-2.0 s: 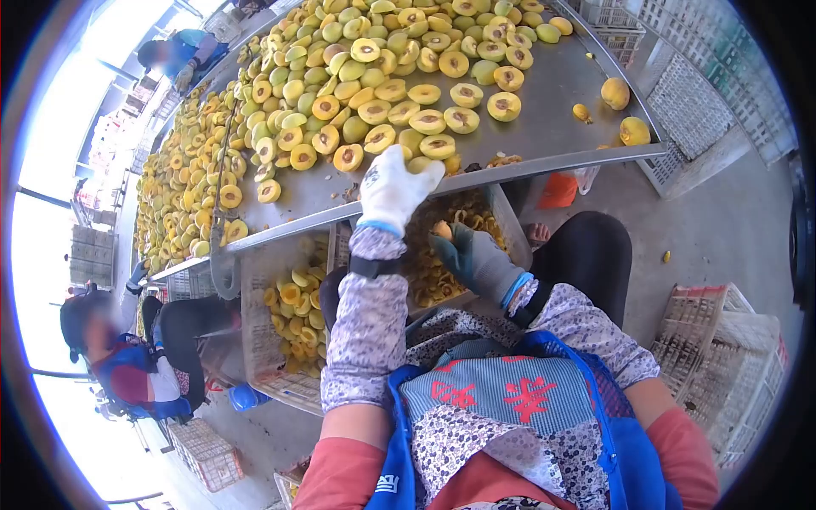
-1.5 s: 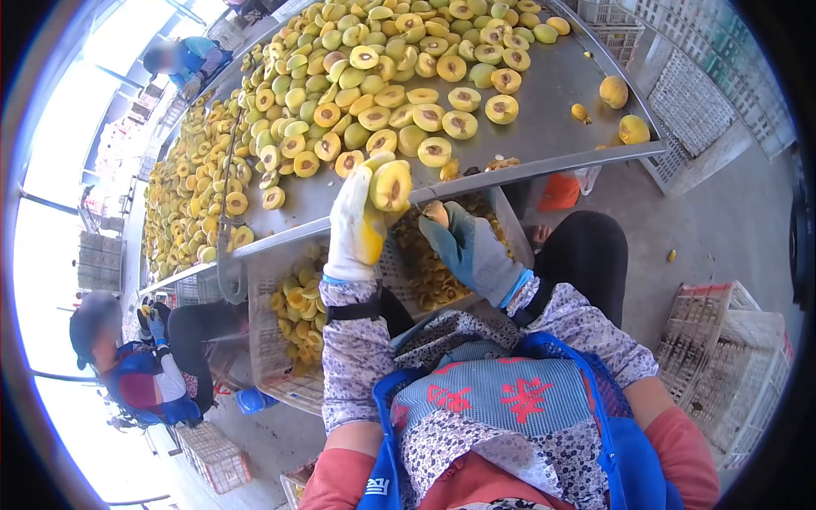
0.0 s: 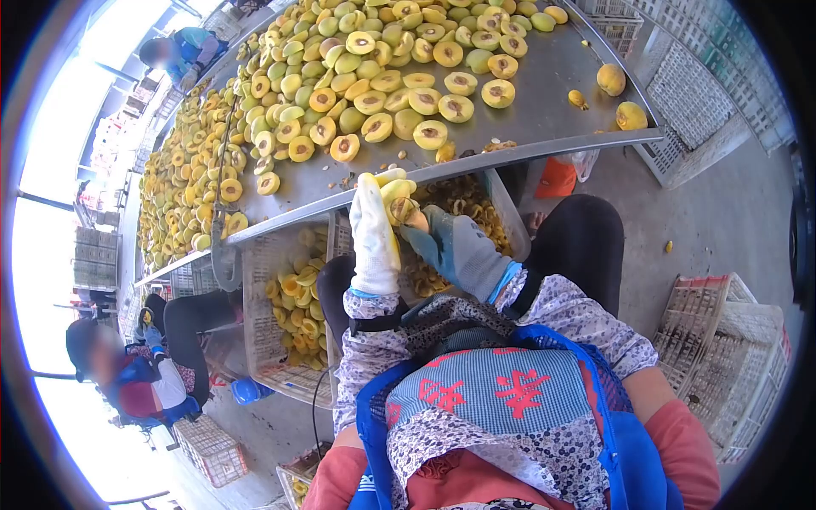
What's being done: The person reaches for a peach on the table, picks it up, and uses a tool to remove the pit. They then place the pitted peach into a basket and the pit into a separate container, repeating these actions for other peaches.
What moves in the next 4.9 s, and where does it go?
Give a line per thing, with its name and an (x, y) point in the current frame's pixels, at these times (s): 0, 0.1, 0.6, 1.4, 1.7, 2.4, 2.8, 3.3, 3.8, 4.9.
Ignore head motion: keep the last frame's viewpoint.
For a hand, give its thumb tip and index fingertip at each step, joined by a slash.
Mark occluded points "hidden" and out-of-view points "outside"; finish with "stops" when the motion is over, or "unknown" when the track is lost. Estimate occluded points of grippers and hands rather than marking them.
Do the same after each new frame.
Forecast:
pitting tool with wooden handle: (416, 219) (417, 219) (419, 230) (415, 232) (414, 221) (400, 234) (406, 246) (423, 223) (433, 209) (408, 229)
yellow peach half: (400, 208) (401, 210) (402, 215) (403, 216) (397, 209) (400, 219) (383, 216) hidden hidden hidden
yellow peach half: (344, 148) (344, 148) (344, 148) (344, 148) (344, 148) (344, 148) (344, 148) (344, 148) (349, 142) (394, 216)
left hand: (360, 181)/(396, 174) (359, 181)/(396, 177) (370, 176)/(408, 199) (378, 191)/(407, 188) (369, 184)/(393, 172) (380, 186)/(415, 197) (350, 185)/(381, 186) (282, 190)/(268, 191) (353, 140)/(344, 129) (365, 196)/(388, 189)
right hand: (407, 232)/(419, 226) (410, 233)/(423, 226) (407, 252)/(412, 243) (404, 234)/(410, 260) (405, 232)/(402, 254) (406, 231)/(421, 276) (396, 272)/(406, 267) (418, 236)/(433, 231) (430, 221)/(442, 217) (398, 240)/(401, 249)

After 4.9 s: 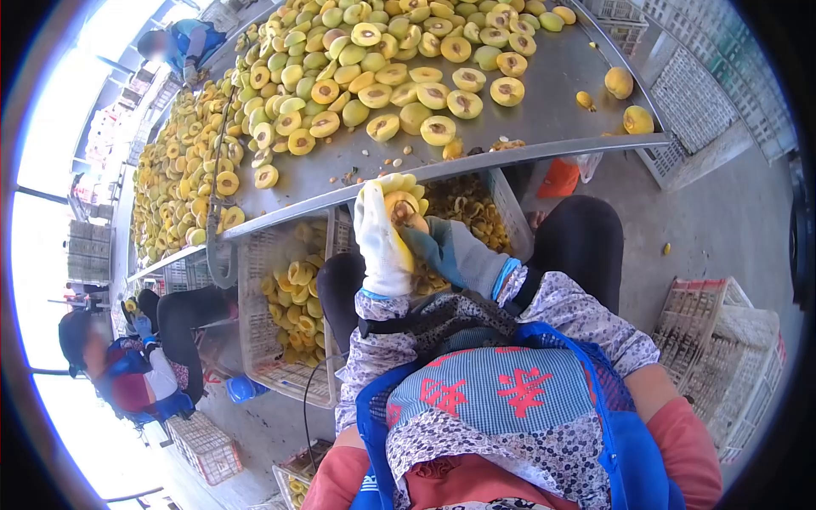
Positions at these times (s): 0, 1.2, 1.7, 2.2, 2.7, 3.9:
pitting tool with wooden handle: (414, 222) (417, 223) (418, 227) (407, 226) (435, 238) (420, 205)
yellow peach half: (402, 208) (420, 211) (424, 215) (411, 215) (300, 235) hidden
yellow peach half: (383, 127) (383, 127) (383, 127) (383, 127) (383, 127) (399, 190)
left hand: (372, 187)/(395, 180) (406, 172)/(433, 197) (404, 173)/(434, 197) (384, 174)/(413, 193) (276, 207)/(288, 205) (378, 173)/(391, 157)
right hand: (404, 233)/(406, 242) (415, 227)/(435, 267) (423, 233)/(439, 270) (410, 236)/(429, 277) (423, 252)/(433, 255) (410, 218)/(421, 217)

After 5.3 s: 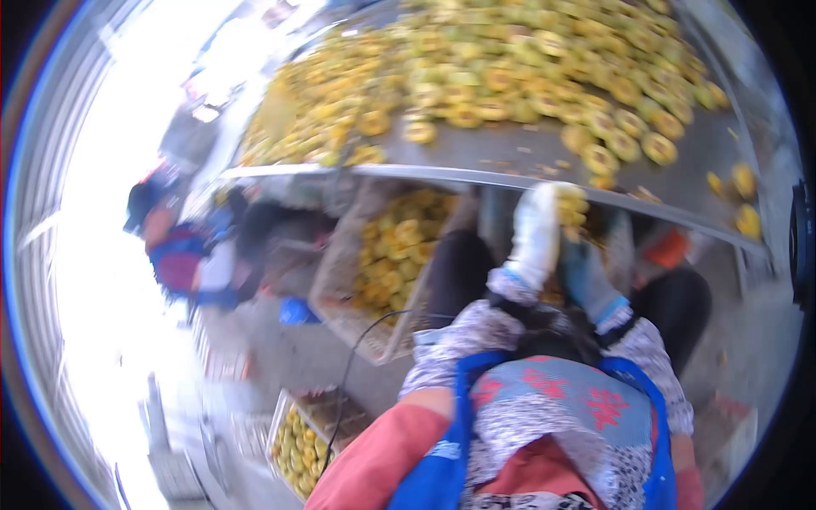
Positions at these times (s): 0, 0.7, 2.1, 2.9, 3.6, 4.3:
pitting tool with wooden handle: (571, 236) hidden (558, 242) (573, 248) (583, 212) (572, 226)
yellow peach half: (570, 208) (562, 219) (564, 224) hidden hidden hidden
greenish-yellow peach half: (576, 138) (576, 138) (576, 138) (582, 139) (572, 189) (580, 204)
left hand: (552, 187)/(574, 195) (550, 182)/(572, 204) (561, 185)/(580, 207) (586, 163)/(593, 132) (564, 168)/(580, 161) (574, 193)/(584, 181)
right hand: (563, 240)/(552, 236) (552, 261)/(549, 236) (553, 270)/(550, 285) (566, 269)/(561, 257) (575, 230)/(572, 210) (567, 234)/(568, 235)

